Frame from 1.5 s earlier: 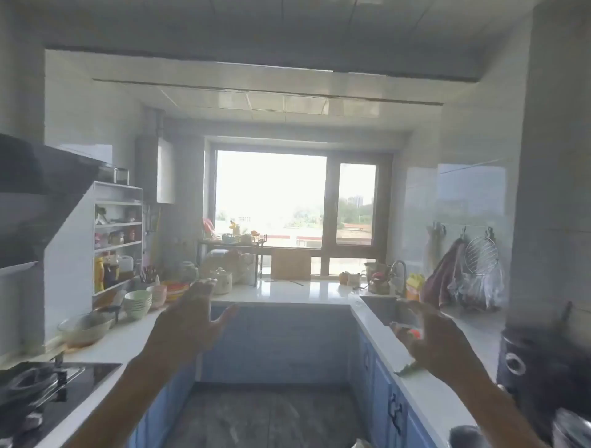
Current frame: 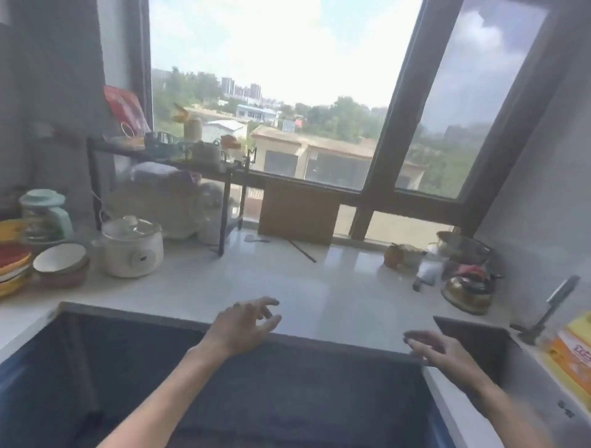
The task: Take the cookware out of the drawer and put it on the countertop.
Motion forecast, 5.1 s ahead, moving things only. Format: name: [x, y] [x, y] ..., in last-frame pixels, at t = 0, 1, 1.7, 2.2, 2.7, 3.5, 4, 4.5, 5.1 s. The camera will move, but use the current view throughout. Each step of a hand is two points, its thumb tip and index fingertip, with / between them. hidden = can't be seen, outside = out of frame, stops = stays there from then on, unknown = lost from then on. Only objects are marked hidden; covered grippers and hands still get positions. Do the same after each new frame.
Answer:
blue drawer with wire rack: [295, 393] [295, 371] [297, 386] [302, 418] outside [314, 433] stops
steel two-handled pot: hidden hidden [280, 404] [280, 404] [280, 404] [280, 404] [280, 404] [267, 430] [289, 428]
left hand: [282, 315]/[282, 301] [299, 378]/[298, 378] [302, 416]/[300, 416] outside outside outside [262, 382]/[262, 381] [261, 380]/[263, 379] [282, 370]/[269, 373]
right hand: [409, 350]/[402, 343] [306, 379]/[305, 378] [307, 419]/[307, 420] outside outside outside [337, 446]/[334, 440] outside [365, 435]/[364, 426]

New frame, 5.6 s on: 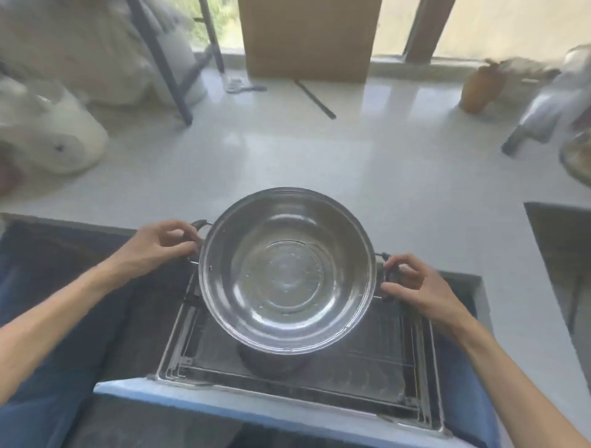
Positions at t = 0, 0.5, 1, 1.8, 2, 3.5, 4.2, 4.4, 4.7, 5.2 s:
steel two-handled pot: [287, 271] [253, 174] [259, 173] hidden hidden [249, 172] stops
black frying pan: [272, 360] [272, 360] [272, 360] [279, 335] [279, 333] [417, 228] [434, 226] [437, 225] [435, 219] [435, 219]
left hand: [199, 247]/[200, 245] [182, 161]/[184, 157] [191, 164]/[194, 160] [223, 327]/[231, 317] [220, 323]/[231, 315] [332, 209]/[346, 201] [356, 206]/[371, 204] [355, 207]/[366, 201] [337, 261]/[343, 231] outside
right hand: [381, 291]/[384, 276] [307, 175]/[301, 163] [311, 174]/[306, 164] [308, 352]/[310, 341] [311, 353]/[308, 340] [476, 236]/[465, 220] [489, 239]/[480, 221] [484, 245]/[483, 223] [474, 315]/[472, 292] outside

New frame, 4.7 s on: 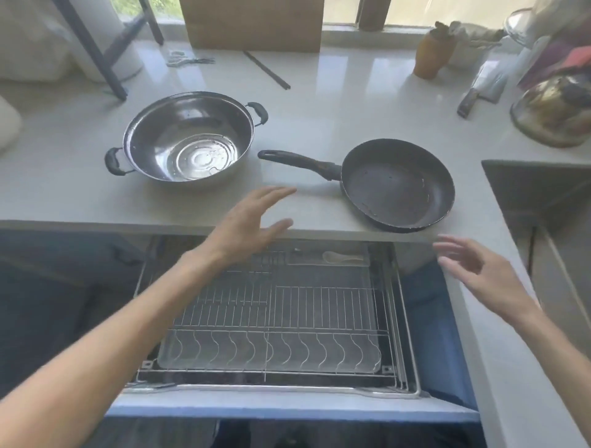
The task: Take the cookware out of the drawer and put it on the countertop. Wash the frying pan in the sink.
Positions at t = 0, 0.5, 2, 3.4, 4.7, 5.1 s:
blue drawer with wire rack: [272, 328] [272, 328] [264, 308] [267, 263] [336, 247] hidden
black frying pan: [396, 185] [396, 185] [396, 185] [396, 185] [383, 202] [376, 209]
left hand: [291, 222]/[295, 189] outside [250, 381]/[253, 383] [262, 261]/[262, 264] [309, 167]/[314, 160] [308, 171]/[332, 157]
right hand: [437, 263]/[434, 240] outside [269, 382]/[274, 377] [280, 259]/[280, 262] [453, 197]/[449, 182] [460, 202]/[449, 188]

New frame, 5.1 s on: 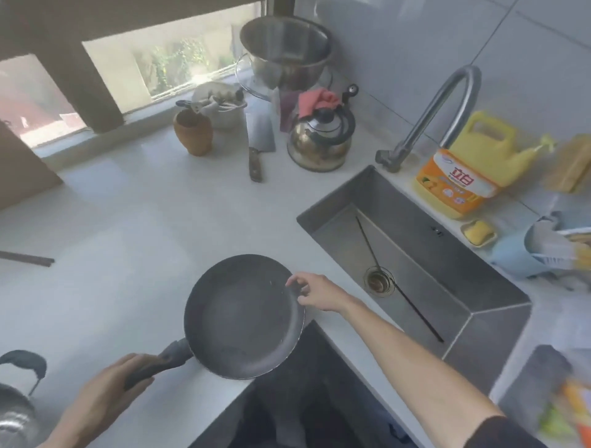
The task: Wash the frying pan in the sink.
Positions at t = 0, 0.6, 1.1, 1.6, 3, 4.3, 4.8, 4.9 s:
black frying pan: [245, 317] [375, 258] [401, 293] [383, 292] [385, 285] [363, 248] [385, 217] [382, 215]
left hand: [149, 390]/[164, 367] [323, 229]/[334, 223] [358, 242]/[365, 240] [355, 240]/[355, 233] [354, 235]/[353, 232] [330, 200]/[331, 197] [318, 228]/[325, 216] [322, 216]/[324, 205]
right hand: [305, 301]/[289, 291] [436, 283]/[429, 267] [435, 321]/[434, 305] [411, 316]/[415, 297] [416, 307]/[411, 293] [397, 260]/[389, 250] [435, 218]/[431, 204] [430, 226]/[427, 212]

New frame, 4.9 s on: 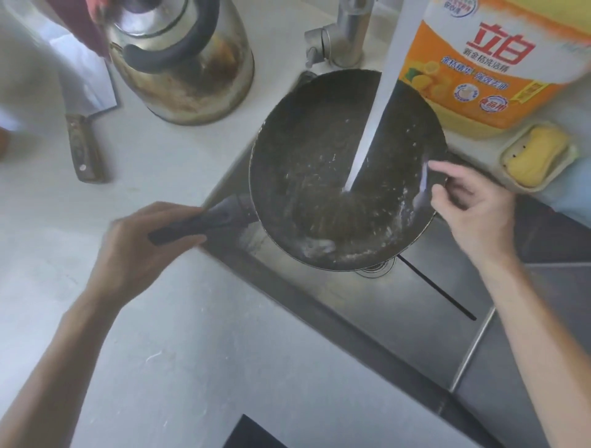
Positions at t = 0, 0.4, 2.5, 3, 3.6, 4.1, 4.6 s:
black frying pan: [347, 170] [318, 227] [349, 211] [336, 198] [355, 186] [388, 213] [335, 211]
left hand: [208, 237]/[205, 213] [190, 224]/[198, 204] [221, 278]/[232, 252] unknown
right hand: [437, 187]/[429, 159] [384, 231]/[368, 214] [433, 180]/[415, 166] [397, 230]/[407, 215] [400, 209]/[414, 188] [465, 179]/[469, 173] [396, 216]/[386, 197]

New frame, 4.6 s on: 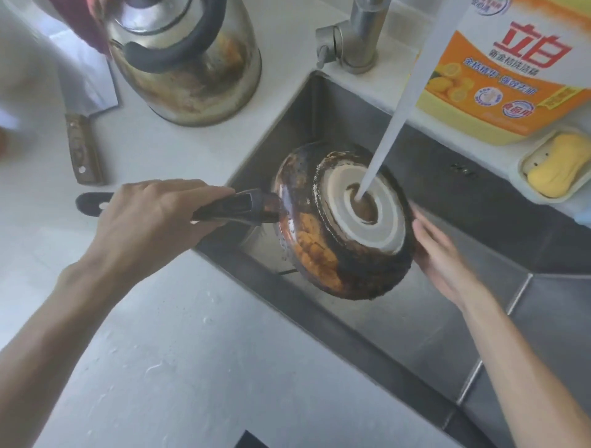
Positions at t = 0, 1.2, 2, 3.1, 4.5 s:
black frying pan: [344, 220] [337, 221] [366, 221] [358, 207] [435, 252]
left hand: [224, 212]/[233, 196] [188, 238]/[200, 199] [238, 199]/[249, 179] [210, 229]/[212, 202] [334, 245]/[339, 223]
right hand: [408, 224]/[397, 203] [419, 223]/[403, 189] [430, 249]/[422, 219] [447, 195]/[427, 171] [487, 276]/[497, 256]

